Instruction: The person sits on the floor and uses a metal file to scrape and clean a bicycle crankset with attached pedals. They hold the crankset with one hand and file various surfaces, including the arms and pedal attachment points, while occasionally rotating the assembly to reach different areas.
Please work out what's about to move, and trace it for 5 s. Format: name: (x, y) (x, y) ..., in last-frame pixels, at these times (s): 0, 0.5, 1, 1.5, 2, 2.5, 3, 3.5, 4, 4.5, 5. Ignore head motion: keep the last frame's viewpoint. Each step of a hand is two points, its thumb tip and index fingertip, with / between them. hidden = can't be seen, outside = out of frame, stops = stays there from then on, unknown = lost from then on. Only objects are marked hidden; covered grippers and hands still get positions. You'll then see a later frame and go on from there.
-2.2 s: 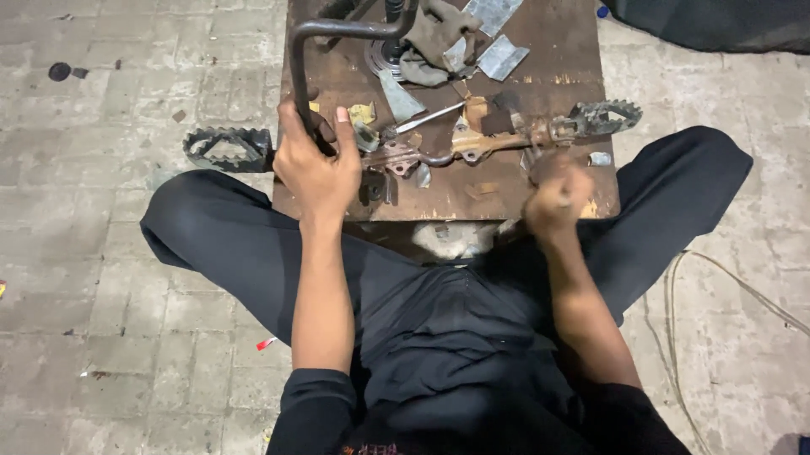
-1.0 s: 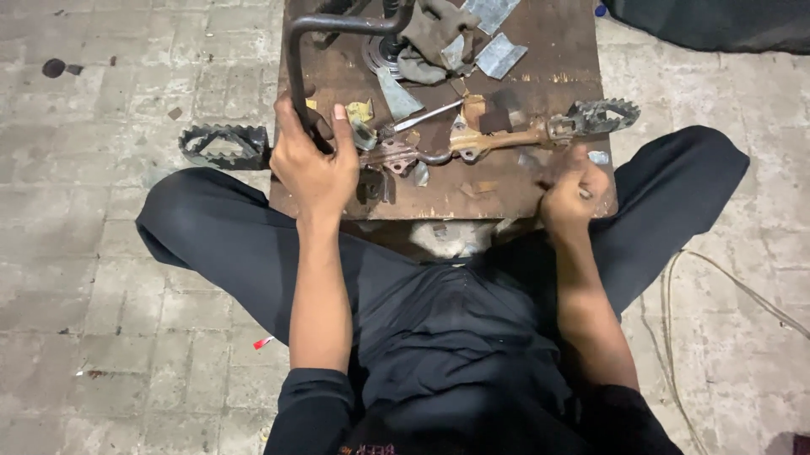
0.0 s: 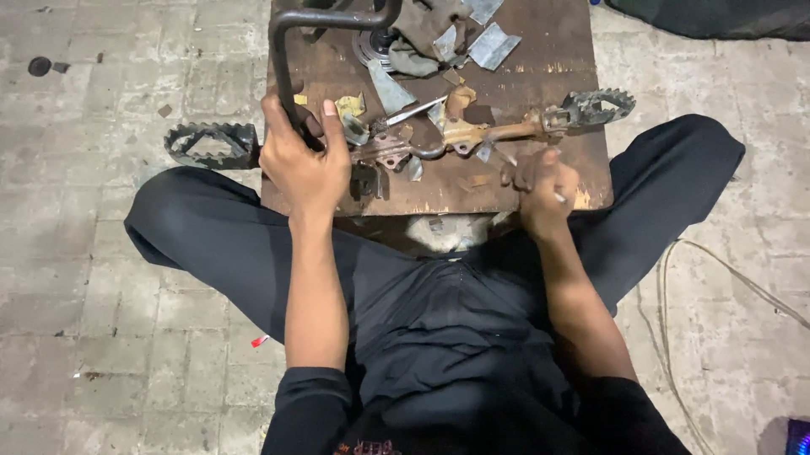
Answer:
thin metal file: (526, 173) (545, 176) (557, 169) (555, 172) (548, 174) (529, 171) (506, 165) (528, 165) (572, 150) (572, 148) (555, 176)
right hand: (556, 154)/(537, 187) (559, 158)/(547, 166) (566, 153)/(547, 179) (554, 164)/(549, 169) (548, 161)/(527, 169) (544, 155)/(528, 183) (532, 165)/(520, 180) (562, 150)/(541, 180) (601, 140)/(565, 146) (578, 149)/(572, 127) (527, 148)/(535, 145)

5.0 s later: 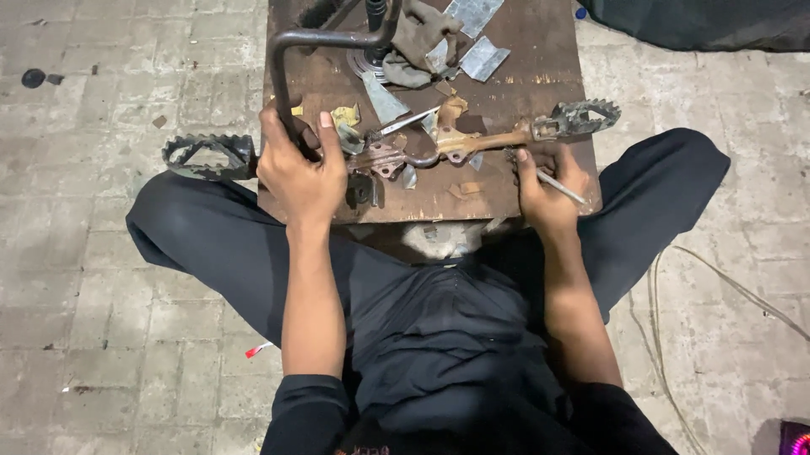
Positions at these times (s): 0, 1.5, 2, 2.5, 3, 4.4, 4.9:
thin metal file: (549, 179) (540, 188) (546, 181) (553, 177) (548, 180) (536, 182) (518, 182)
left hand: (321, 114)/(299, 101) (320, 120)/(305, 116) stops
right hand: (521, 152)/(529, 150) (515, 158)/(500, 165) (509, 159)/(497, 160) (519, 156)/(508, 169) (526, 160)/(509, 168) (516, 159)/(498, 155) (510, 163)/(495, 160)

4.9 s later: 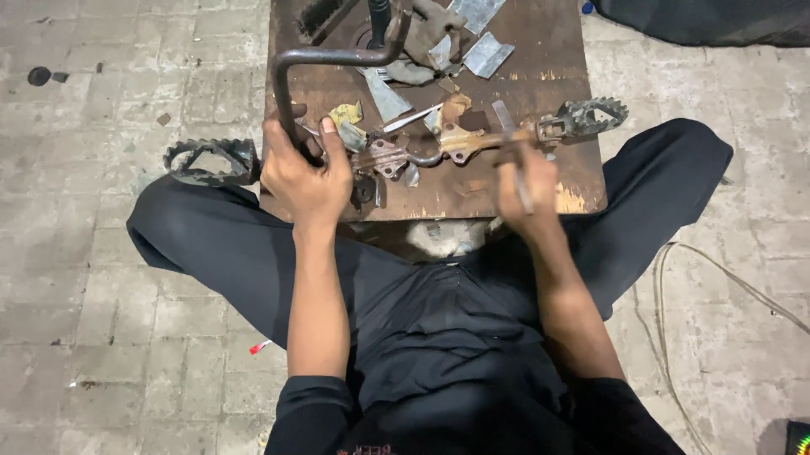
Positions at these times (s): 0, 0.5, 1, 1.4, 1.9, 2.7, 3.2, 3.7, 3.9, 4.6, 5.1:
thin metal file: (520, 179) (537, 178) (529, 162) (525, 156) (500, 180) (513, 160) (525, 157) (508, 173) (529, 170) (537, 167) (544, 169)
left hand: (323, 120)/(305, 111) (326, 121)/(307, 112) (324, 124)/(306, 117) (312, 152)/(322, 137) (310, 182)/(325, 160) (312, 192)/(336, 180) stops
right hand: (513, 160)/(497, 157) (516, 159)/(498, 157) (502, 141)/(490, 149) (497, 138)/(487, 145) (473, 155)/(459, 163) (485, 150)/(470, 149) (499, 148)/(501, 141) (487, 157)/(486, 151) (502, 154)/(502, 151) (513, 156)/(511, 154) (511, 151)/(512, 154)

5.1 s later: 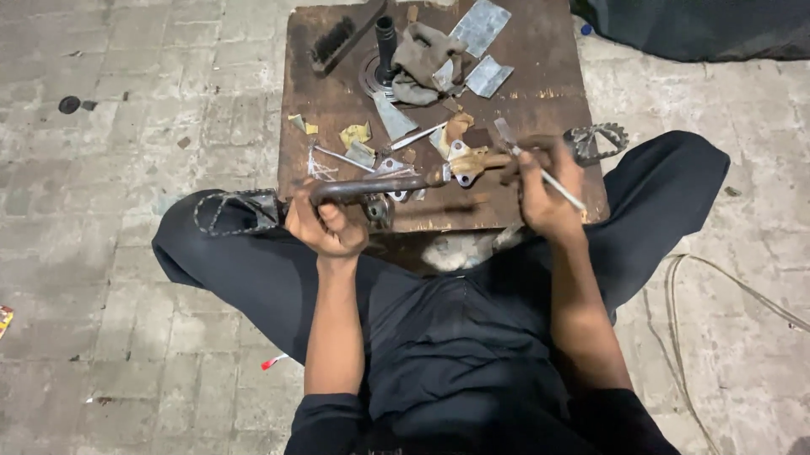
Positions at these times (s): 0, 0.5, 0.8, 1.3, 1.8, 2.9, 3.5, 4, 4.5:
thin metal file: (547, 177) (535, 199) (545, 194) (535, 197) (529, 193) (536, 190) (497, 195) (506, 192) (536, 180)
right hand: (513, 161)/(515, 163) (512, 182)/(502, 187) (516, 172)/(505, 179) (506, 179)/(497, 181) (506, 178)/(499, 194) (515, 166)/(501, 187) (480, 176)/(464, 179) (481, 172)/(467, 181) (504, 165)/(493, 167)

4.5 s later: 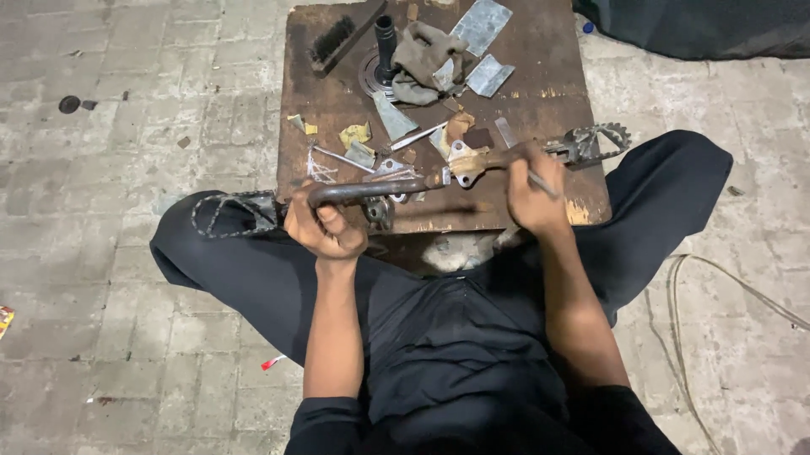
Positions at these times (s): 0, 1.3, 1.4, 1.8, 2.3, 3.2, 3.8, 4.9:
thin metal file: (537, 179) (525, 190) (528, 181) (531, 184) (541, 171) (528, 165) (571, 204) (519, 201)
left hand: (319, 207)/(339, 194) (319, 207)/(341, 196) (319, 206)/(340, 194) (316, 207)/(337, 197) (317, 208)/(338, 198) (319, 203)/(332, 189) (309, 169)/(328, 174) (300, 127)/(308, 132)
right hand: (504, 165)/(493, 167) (504, 164)/(494, 180) (514, 154)/(500, 167) (500, 155)/(497, 169) (516, 137)/(505, 174) (507, 141)/(497, 170) (571, 184)/(567, 180) (515, 190)/(516, 189)

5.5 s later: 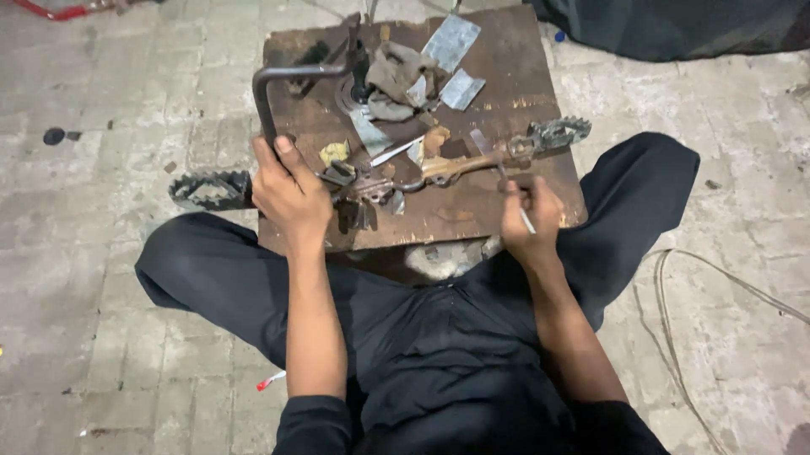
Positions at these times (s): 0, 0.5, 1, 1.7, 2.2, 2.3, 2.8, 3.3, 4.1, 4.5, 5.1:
thin metal file: (514, 197) (513, 205) (514, 212) (533, 197) (514, 202) (513, 204) (492, 209) (495, 207) (489, 210) (492, 209) (509, 200)
right hand: (509, 189)/(503, 196) (503, 188)/(502, 193) (509, 194)/(494, 203) (519, 186)/(502, 187) (506, 187)/(493, 196) (504, 189)/(490, 198) (488, 196)/(473, 200) (490, 193)/(473, 201) (489, 196)/(476, 198) (491, 194)/(477, 197) (503, 187)/(488, 184)

